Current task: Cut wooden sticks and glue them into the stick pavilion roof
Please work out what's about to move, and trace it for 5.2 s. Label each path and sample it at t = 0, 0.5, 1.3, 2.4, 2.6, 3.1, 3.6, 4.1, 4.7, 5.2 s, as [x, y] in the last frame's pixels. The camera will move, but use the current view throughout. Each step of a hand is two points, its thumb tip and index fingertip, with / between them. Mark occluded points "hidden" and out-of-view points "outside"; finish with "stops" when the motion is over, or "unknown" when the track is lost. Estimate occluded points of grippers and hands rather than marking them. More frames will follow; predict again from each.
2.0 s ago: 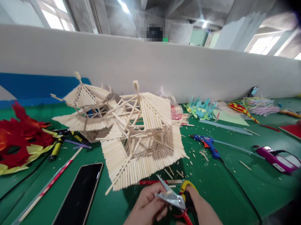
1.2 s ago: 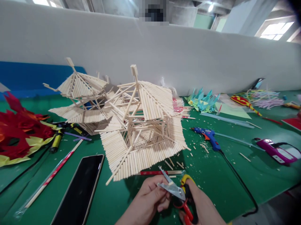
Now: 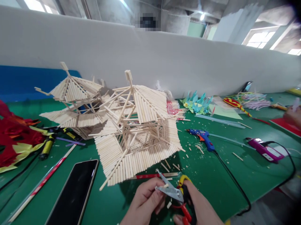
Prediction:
red and yellow handled scissors: [181, 197] [181, 199] [182, 206] [194, 211] [193, 208] [194, 207] [198, 202] [200, 199] [190, 204] [187, 215]
short wooden stick: [166, 186] [168, 189] [169, 190] [177, 201] [178, 195] [184, 189] [184, 185] [183, 181] [176, 187] [172, 200]
left hand: [164, 189]/[167, 198] [168, 193]/[172, 202] [165, 195]/[172, 198] [177, 205]/[178, 209] [176, 203]/[180, 202] [180, 193]/[188, 197] [181, 194]/[187, 194] [182, 196]/[181, 186] [206, 224]/[192, 183] [192, 202]/[192, 189]
right hand: [181, 217]/[178, 190] [182, 219]/[180, 192] [182, 219]/[176, 200] outside/[193, 203] outside/[192, 200] [192, 208]/[188, 201] outside/[194, 197] [200, 221]/[191, 195] [191, 218]/[183, 195] [190, 220]/[181, 209]

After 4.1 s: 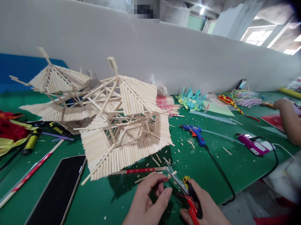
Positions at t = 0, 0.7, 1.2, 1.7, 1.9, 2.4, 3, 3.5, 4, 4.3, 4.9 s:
red and yellow handled scissors: [187, 192] [177, 196] [174, 207] [173, 212] [171, 208] [172, 182] [169, 182] [179, 173] [199, 162] [201, 159] [199, 171]
short wooden stick: [172, 175] [163, 181] [159, 193] [158, 196] [154, 194] [153, 175] hidden hidden hidden hidden hidden
left hand: [168, 189]/[167, 180] [188, 215]/[180, 177] [177, 195]/[180, 183] [180, 195]/[181, 191] [177, 195]/[177, 186] [169, 189]/[165, 177] [177, 184]/[181, 180] [179, 186]/[182, 185] [171, 178]/[172, 178] [177, 162]/[179, 160] [182, 155]/[185, 161]
right hand: [185, 212]/[179, 188] [177, 209]/[171, 189] [177, 212]/[170, 201] [175, 214]/[170, 200] [179, 216]/[171, 196] [175, 200]/[174, 190] [176, 189]/[176, 186] [184, 181]/[185, 175] [196, 170]/[199, 158] [201, 165]/[198, 160] [200, 182]/[192, 171]

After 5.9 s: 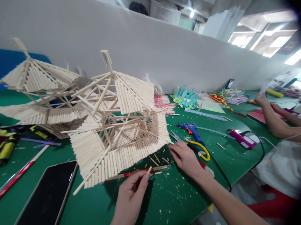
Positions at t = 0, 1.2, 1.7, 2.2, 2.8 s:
short wooden stick: [149, 171] [143, 170] [144, 170] [145, 171] hidden
left hand: [150, 177]/[151, 176] [144, 174]/[146, 178] [143, 173]/[147, 176] [146, 174]/[147, 177] [158, 183]/[160, 179]
right hand: [174, 152]/[169, 149] [163, 166]/[160, 168] [170, 163]/[165, 163] [168, 161]/[165, 161] [169, 160]/[165, 160]

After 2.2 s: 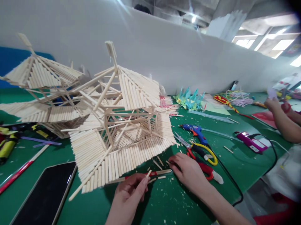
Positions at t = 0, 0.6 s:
left hand: [150, 178]/[151, 181] [162, 188]/[164, 183]

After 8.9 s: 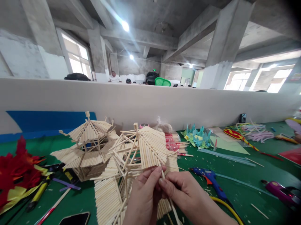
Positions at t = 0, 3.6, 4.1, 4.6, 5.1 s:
red and yellow handled scissors: [222, 206] hidden hidden outside outside
long wooden stick: [170, 200] hidden hidden outside outside

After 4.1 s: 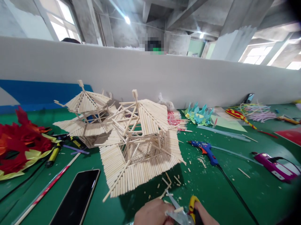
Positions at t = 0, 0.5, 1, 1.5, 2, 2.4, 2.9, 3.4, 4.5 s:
red and yellow handled scissors: hidden [190, 224] [188, 222] [187, 221] [186, 221] [185, 218] outside [187, 224] [184, 220]
long wooden stick: hidden [170, 211] [169, 207] [168, 206] [167, 204] [166, 207] [168, 211] [167, 210] [165, 202]

